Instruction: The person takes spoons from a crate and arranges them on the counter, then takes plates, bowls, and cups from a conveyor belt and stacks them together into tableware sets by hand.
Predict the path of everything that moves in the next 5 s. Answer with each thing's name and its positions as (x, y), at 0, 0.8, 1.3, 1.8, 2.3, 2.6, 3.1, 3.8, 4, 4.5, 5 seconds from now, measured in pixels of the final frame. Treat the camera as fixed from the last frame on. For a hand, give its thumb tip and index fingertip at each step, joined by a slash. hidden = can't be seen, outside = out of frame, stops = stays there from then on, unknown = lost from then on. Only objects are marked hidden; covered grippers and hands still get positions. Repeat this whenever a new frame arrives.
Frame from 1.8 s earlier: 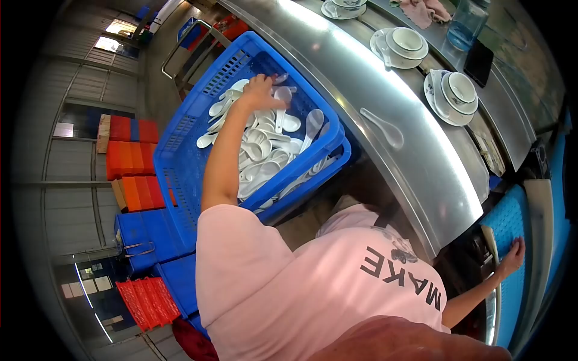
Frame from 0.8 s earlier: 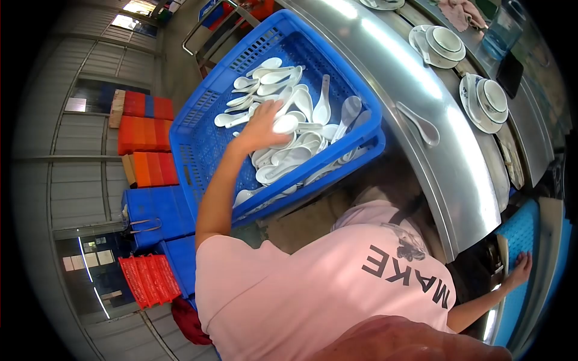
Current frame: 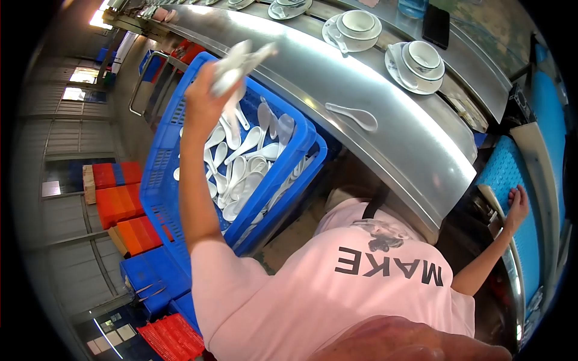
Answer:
bunch of white ceramic spoons: (238, 69) (337, 108) (337, 108) (337, 108) (337, 108) (337, 108) (342, 111) (335, 105) stops
bunch of white ceramic spoons: hidden hidden (233, 116) (202, 116) (422, 152) (401, 143) stops
bunch of white ceramic spoons: hidden hidden hidden hidden hidden hidden hidden hidden hidden (219, 107) (268, 129)
left hand: (239, 82)/(227, 66) (210, 97)/(202, 86) (240, 134)/(224, 108) (210, 129)/(198, 119) (409, 142)/(423, 142) (365, 118)/(377, 100) (324, 103)/(324, 102) (173, 128)/(165, 136) (181, 159)/(182, 170) (220, 116)/(211, 104) (277, 137)/(260, 106)

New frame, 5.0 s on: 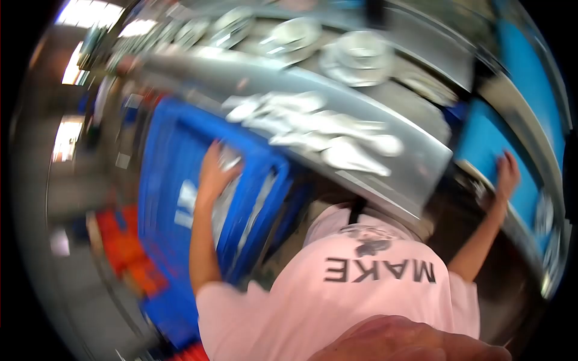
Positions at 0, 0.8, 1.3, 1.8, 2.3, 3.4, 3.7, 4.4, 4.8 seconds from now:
bunch of white ceramic spoons: (228, 160) (223, 160) (183, 157) (201, 79) (263, 92) hidden hidden hidden hidden
blue-patterned plate and bowl set: (544, 213) (537, 206) (512, 177) (450, 135) (415, 164) stops
small blue-patterned cup: hidden hidden (526, 187) (473, 135) (428, 168) stops
plate, bowl and cup set: hidden hidden (552, 238) (552, 238) (552, 238) (552, 238) (552, 238) (540, 209) (537, 207)
left hand: (238, 165)/(217, 140) (230, 169)/(226, 157) (178, 141)/(181, 141) (204, 55)/(196, 51) (262, 96)/(264, 82) (233, 162)/(237, 155) (235, 153)/(237, 149) (227, 165)/(217, 148) (223, 162)/(208, 148)
right hand: (504, 158)/(503, 152) (549, 204)/(554, 209) (524, 186)/(526, 178) (475, 129)/(474, 112) (446, 151)/(442, 138) (511, 166)/(512, 161) (521, 181)/(521, 176) (547, 215)/(550, 214) (545, 208)/(540, 211)

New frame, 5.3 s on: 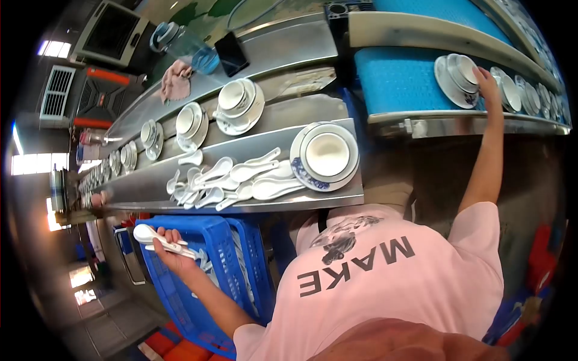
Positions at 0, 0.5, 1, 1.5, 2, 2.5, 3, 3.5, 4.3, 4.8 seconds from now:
bunch of white ceramic spoons: (161, 240) (155, 179) (179, 157) (180, 154) (178, 159) (183, 158) (184, 157) (180, 160) (179, 159) (189, 145)
plate, bowl and cup set: (457, 79) (483, 84) (483, 84) (448, 76) (369, 85) (292, 96) (129, 139) stops
blue-patterned plate and bowl set: (507, 90) (507, 90) (507, 90) (507, 90) (507, 90) (507, 90) (431, 82) (296, 40) (282, 36) (282, 36)
left hand: (154, 241)/(155, 228) (150, 175)/(154, 155) (172, 152)/(174, 134) (172, 147)/(179, 133) (169, 153)/(173, 138) (175, 152)/(182, 141) (177, 149)/(178, 133) (172, 151)/(174, 136) (170, 147)/(174, 139) (191, 135)/(190, 131)
right hand: (473, 68)/(474, 66) (363, 166)/(354, 154) (346, 154)/(341, 143) (426, 61)/(426, 45) (407, 69)/(402, 58) (320, 76)/(318, 77) (447, 82)/(442, 65) (320, 37)/(319, 27) (255, 120)/(242, 126) (323, 135)/(303, 124)

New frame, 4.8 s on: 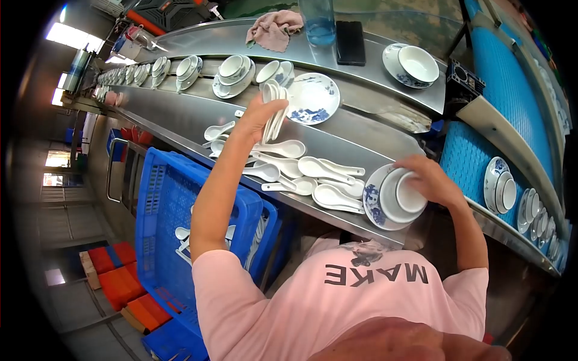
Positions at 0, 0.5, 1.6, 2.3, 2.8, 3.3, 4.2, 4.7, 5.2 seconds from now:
bunch of white ceramic spoons: (275, 108) (220, 85) (230, 86) (206, 96) (189, 89) (210, 125) hidden hidden hidden
blue-patterned plate and bowl set: (396, 196) (378, 111) (230, 72) stops
small blue-patterned cup: (411, 192) (391, 101) (387, 84) (387, 84) (387, 84) (387, 84) (261, 41) (229, 62) (228, 63)
plate, bowl and cup set: (500, 187) (500, 187) (467, 159) (393, 126) (312, 91) (298, 91) stops
plate, bowl and cup set: (528, 210) (528, 210) (528, 210) (528, 210) (528, 210) (528, 210) (457, 159) (394, 129) (365, 111)
plate, bowl and cup set: hidden hidden hidden (508, 163) (508, 163) (508, 163) (508, 163) (508, 163) (481, 164)
left hand: (286, 101)/(282, 95) (227, 74)/(226, 72) (238, 84)/(240, 74) (213, 90)/(211, 88) (198, 83)/(195, 87) (214, 125)/(209, 108) (268, 49)/(249, 28) (230, 70)/(219, 69) (261, 111)/(256, 108)
right hand: (412, 184)/(401, 164) (396, 97)/(393, 85) (474, 150)/(478, 140) (418, 120)/(411, 105) (330, 85)/(332, 72) (417, 223)/(413, 221) (473, 151)/(472, 131) (420, 120)/(416, 103) (493, 163)/(496, 144)

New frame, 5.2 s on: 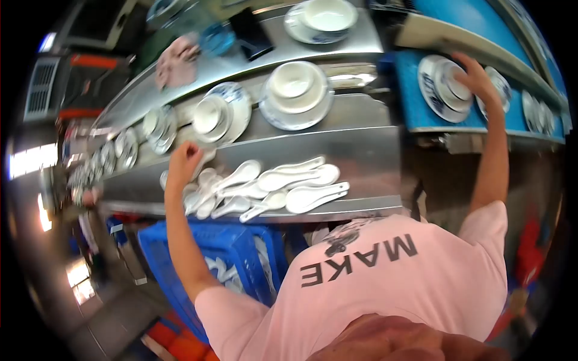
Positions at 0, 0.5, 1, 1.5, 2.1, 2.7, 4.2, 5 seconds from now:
plate, bowl and cup set: (446, 87) (401, 93) (359, 153) stops
plate, bowl and cup set: (495, 92) (495, 92) (495, 92) (495, 92) (495, 92) (495, 92) (416, 93) (336, 80)
plate, bowl and cup set: hidden hidden (532, 120) (532, 120) (532, 120) (532, 120) (532, 120) (453, 94)
white ceramic spoon: (203, 160) (162, 148) hidden hidden hidden hidden hidden hidden
small bunch of white spoons: hidden hidden (173, 192) (174, 195) (178, 194) (178, 193) (163, 163) (186, 137)
left hand: (200, 152)/(195, 152) (153, 155)/(146, 157) (166, 177)/(159, 171) (173, 180)/(163, 173) (176, 189)/(170, 191) (179, 194)/(174, 190) (161, 153)/(160, 153) (181, 127)/(180, 125)
right hand: (460, 75)/(454, 53) (431, 82)/(426, 65) (404, 104)/(400, 89) (475, 96)/(472, 80) (373, 175)/(368, 168) (407, 174)/(401, 169) (445, 80)/(435, 62) (473, 88)/(465, 68)

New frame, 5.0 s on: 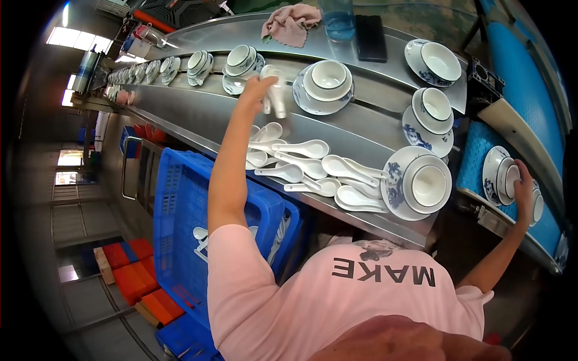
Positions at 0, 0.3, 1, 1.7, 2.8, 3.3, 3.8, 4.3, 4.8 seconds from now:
plate, bowl and cup set: (417, 183) (417, 183) (417, 183) (417, 183) (417, 183) (414, 188) (421, 184) (432, 163) (378, 129)
plate, bowl and cup set: (502, 176) (496, 172) (442, 122) (420, 126) stops
plate, bowl and cup set: (535, 203) (535, 203) (535, 203) (508, 184) (440, 133) (428, 123) stops
small bunch of white spoons: (273, 89) (261, 90) (329, 99) (303, 100) (337, 122) (364, 171) (358, 149) (341, 119) (318, 108)
left hand: (275, 78)/(272, 77) (264, 76)/(263, 76) (327, 79)/(333, 86) (311, 78)/(310, 86) (350, 105)/(348, 107) (357, 182)/(371, 166) (356, 156)/(359, 146) (344, 120)/(346, 115) (323, 108)/(326, 99)
right hand: (516, 180)/(518, 161) (507, 172)/(509, 152) (452, 115)/(449, 102) (518, 187)/(525, 177) (452, 133)/(452, 123) (427, 178)/(427, 160) (447, 173)/(447, 156) (455, 143)/(455, 133) (397, 112)/(395, 101)

